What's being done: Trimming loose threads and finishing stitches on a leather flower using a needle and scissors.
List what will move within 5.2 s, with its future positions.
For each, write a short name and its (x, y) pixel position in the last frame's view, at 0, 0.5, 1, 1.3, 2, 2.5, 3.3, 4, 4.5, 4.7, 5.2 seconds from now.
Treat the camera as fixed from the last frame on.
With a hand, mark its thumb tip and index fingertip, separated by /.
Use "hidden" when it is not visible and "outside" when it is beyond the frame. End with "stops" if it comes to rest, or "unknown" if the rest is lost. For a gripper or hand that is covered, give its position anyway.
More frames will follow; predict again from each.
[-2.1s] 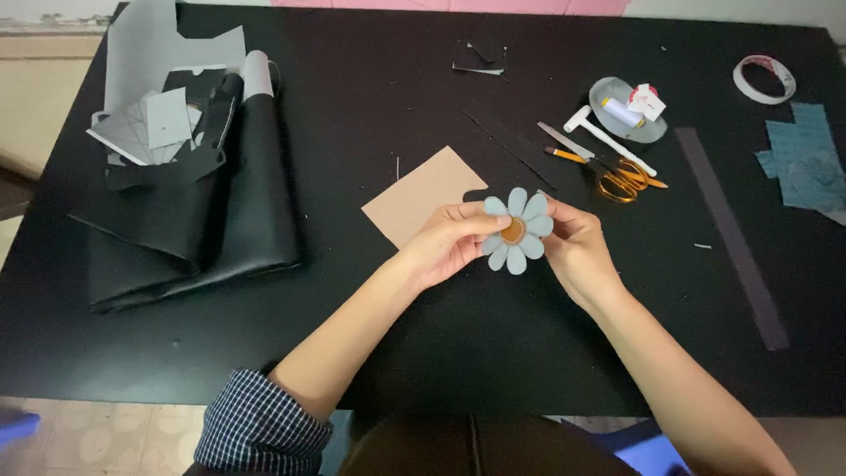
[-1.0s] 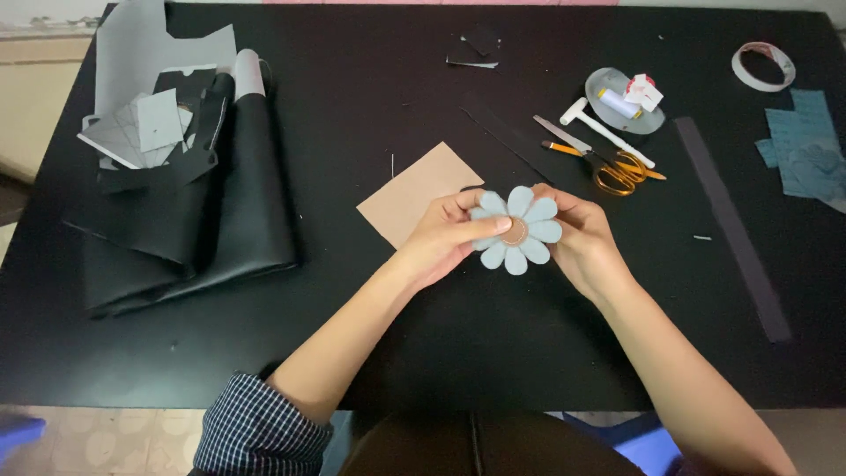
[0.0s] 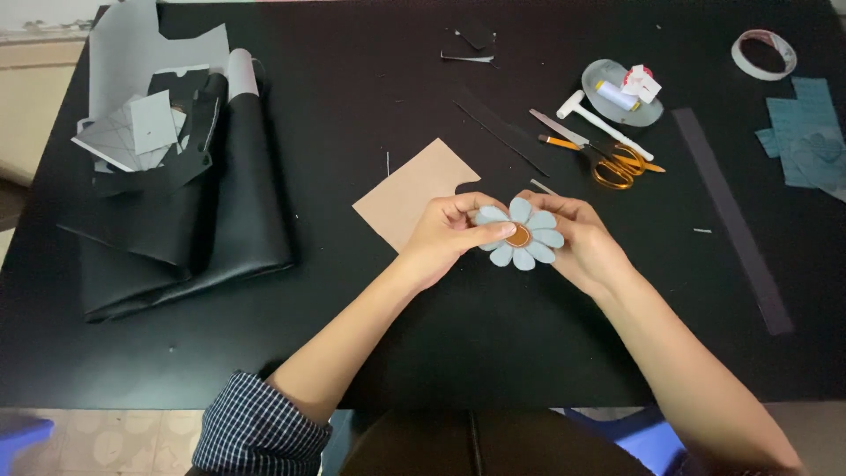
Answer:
light blue leather flower with brown center: (518, 234) (506, 207) (503, 213) (506, 212) (505, 205) (499, 198) (480, 183) (449, 162) (421, 149) (419, 149) (466, 165)
sewing needle with white thread: hidden hidden (510, 218) (510, 217) (509, 212) (506, 212) (542, 210) (558, 193) (561, 187) (559, 188) (547, 185)
left hand: (513, 229)/(512, 214) (504, 213)/(500, 198) (508, 211)/(501, 206) (509, 216)/(510, 203) (507, 210)/(514, 198) (497, 198)/(499, 187) (484, 189)/(484, 177) (453, 167)/(442, 166) (421, 160)/(413, 159) (417, 160)/(409, 157) (463, 172)/(452, 166)
right hand: (526, 218)/(524, 222) (575, 170)/(556, 158) (512, 220)/(511, 224) (511, 223)/(507, 231) (505, 217)/(508, 238) (507, 219)/(514, 250) (538, 207)/(545, 217) (558, 188)/(554, 199) (555, 191)/(552, 202) (553, 192)/(550, 200) (550, 188)/(537, 187)

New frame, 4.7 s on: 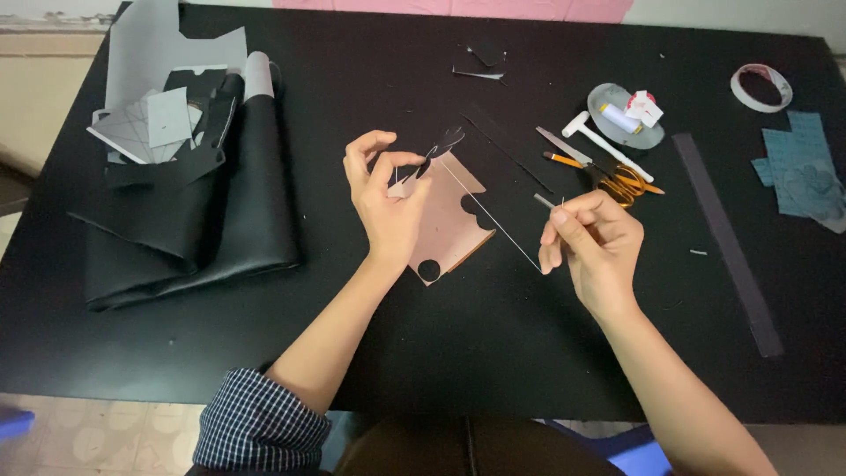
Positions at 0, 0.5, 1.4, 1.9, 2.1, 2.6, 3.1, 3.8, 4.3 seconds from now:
light blue leather flower with brown center: (428, 159) (472, 177) (505, 215) (506, 218) (506, 218) (505, 218) (505, 216) (504, 221) (518, 217)
sewing needle with white thread: (562, 204) (550, 200) (512, 217) (512, 219) (512, 221) (512, 220) (512, 217) (513, 221) (522, 215)
left hand: (425, 169)/(418, 166) (469, 183)/(459, 177) (508, 219)/(504, 209) (508, 220)/(508, 217) (507, 222)/(506, 223) (507, 222)/(507, 225) (507, 220)/(507, 221) (508, 220)/(511, 221) (516, 215)/(525, 207)
right hand: (556, 208)/(553, 214) (553, 203)/(541, 202) (522, 225)/(516, 219) (522, 223)/(515, 220) (523, 224)/(518, 220) (521, 223)/(517, 221) (522, 224)/(516, 222) (526, 224)/(513, 224) (533, 219)/(522, 222)

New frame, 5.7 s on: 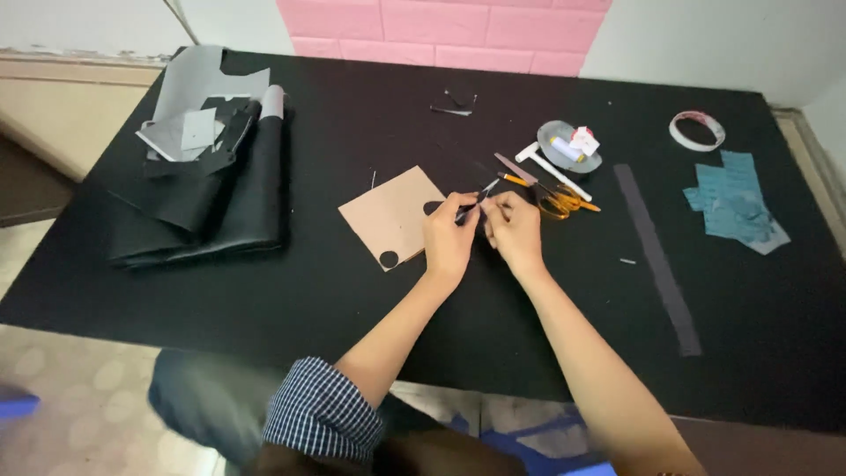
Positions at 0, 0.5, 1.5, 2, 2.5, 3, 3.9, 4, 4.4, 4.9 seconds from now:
light blue leather flower with brown center: (477, 201) (478, 204) (474, 205) (468, 229) (462, 220) (474, 241) (467, 226) stops
sewing needle with white thread: hidden hidden hidden hidden hidden hidden (523, 191) (527, 186) (541, 171) (575, 161)
left hand: (477, 206)/(475, 200) (476, 209)/(477, 202) (461, 212)/(459, 202) (463, 224)/(461, 211) (461, 215)/(455, 203) (478, 234)/(475, 220) (465, 221)/(462, 205) stops
right hand: (490, 203)/(484, 208) (492, 202)/(487, 206) (498, 205)/(477, 226) (522, 185)/(510, 175) (487, 233)/(476, 216) (486, 226)/(476, 222) (527, 193)/(525, 199) (530, 185)/(527, 194) (547, 174)/(540, 175) (580, 162)/(571, 164)

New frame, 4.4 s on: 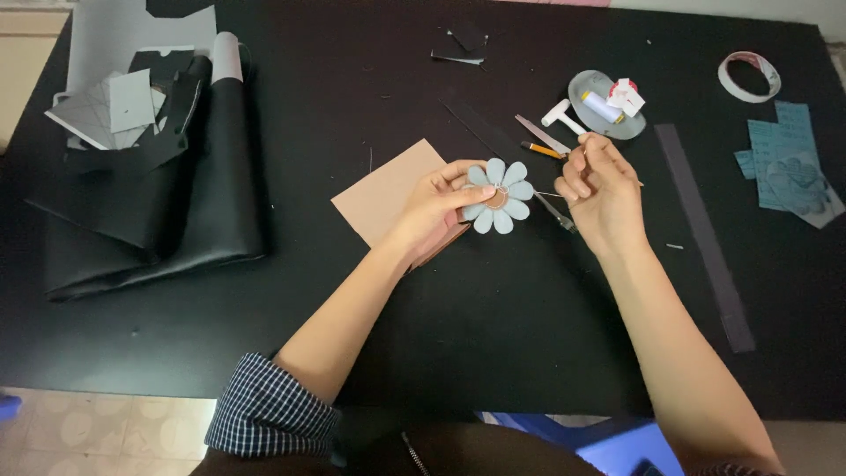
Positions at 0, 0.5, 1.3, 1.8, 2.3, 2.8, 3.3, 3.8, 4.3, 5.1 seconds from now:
light blue leather flower with brown center: (496, 197) (494, 195) (494, 190) (491, 186) (496, 194) (500, 201) (500, 205) (501, 208) (502, 206) (503, 220)
sewing needle with white thread: (586, 136) (625, 128) (670, 118) (661, 116) (529, 171) (523, 176) (521, 181) (519, 182) hidden hidden
left hand: (496, 191)/(494, 168) (495, 190)/(493, 168) (484, 186)/(488, 164) (483, 179)/(485, 166) (496, 189)/(491, 163) (501, 196)/(496, 164) (503, 203)/(500, 176) (502, 203)/(498, 178) (499, 199)/(499, 181) (507, 208)/(507, 185)
right hand: (592, 141)/(583, 141) (631, 130)/(620, 131) (680, 123)/(669, 117) (671, 122)/(661, 118) (528, 189)/(518, 178) (526, 186)/(516, 186) (535, 181)/(518, 188) (532, 190)/(519, 189) (523, 196)/(517, 195) (508, 207)/(507, 183)

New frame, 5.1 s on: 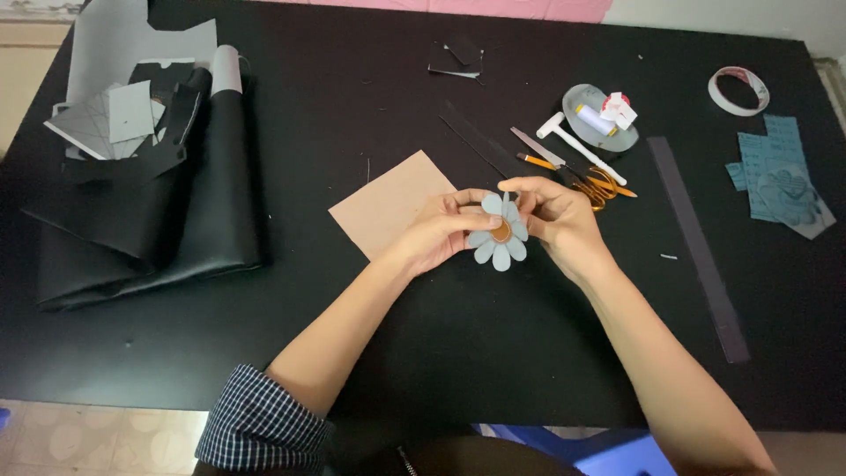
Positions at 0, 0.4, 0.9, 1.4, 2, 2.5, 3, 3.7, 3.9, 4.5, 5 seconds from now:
light blue leather flower with brown center: (500, 231) (502, 223) (509, 234) (480, 182) (507, 199) (474, 165) (462, 173) (439, 157) (426, 152) (494, 197) (496, 199)
sewing needle with white thread: hidden hidden hidden (486, 194) (503, 212) (491, 198) (554, 184) (538, 177) (539, 175) (503, 195) (502, 199)
left hand: (503, 219)/(504, 197) (500, 215)/(502, 189) (508, 226)/(500, 191) (479, 186)/(469, 175) (500, 204)/(501, 174) (465, 177)/(460, 168) (464, 181)/(459, 181) (440, 169)/(433, 169) (426, 165)/(418, 163) (497, 196)/(488, 184) (492, 199)/(489, 191)
right hand: (505, 219)/(503, 194) (516, 205)/(509, 176) (507, 208)/(501, 176) (539, 185)/(525, 198) (503, 212)/(495, 223) (497, 206)/(502, 207) (556, 179)/(561, 197) (542, 182)/(528, 181) (541, 180)/(528, 180) (508, 205)/(504, 199) (510, 209)/(504, 203)

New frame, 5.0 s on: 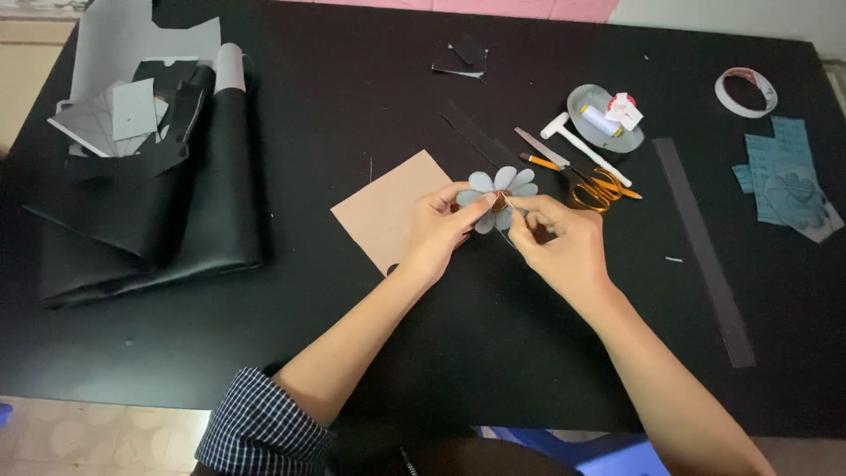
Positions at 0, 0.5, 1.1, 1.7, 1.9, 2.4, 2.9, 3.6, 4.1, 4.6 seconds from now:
left hand: (495, 200)/(492, 192) (495, 201)/(490, 192) (499, 204)/(498, 191) (503, 206)/(505, 196) (504, 209)/(507, 199) (486, 192)/(488, 180) (484, 195)/(491, 190) (491, 195)/(492, 186) (493, 198)/(495, 190) (476, 190)/(478, 185)
right hand: (513, 210)/(507, 204) (514, 209)/(505, 203) (512, 212)/(502, 205) (517, 211)/(505, 209) (519, 207)/(510, 212) (507, 209)/(500, 217) (509, 204)/(504, 213) (510, 201)/(503, 213) (499, 210)/(498, 220) (519, 192)/(507, 205)

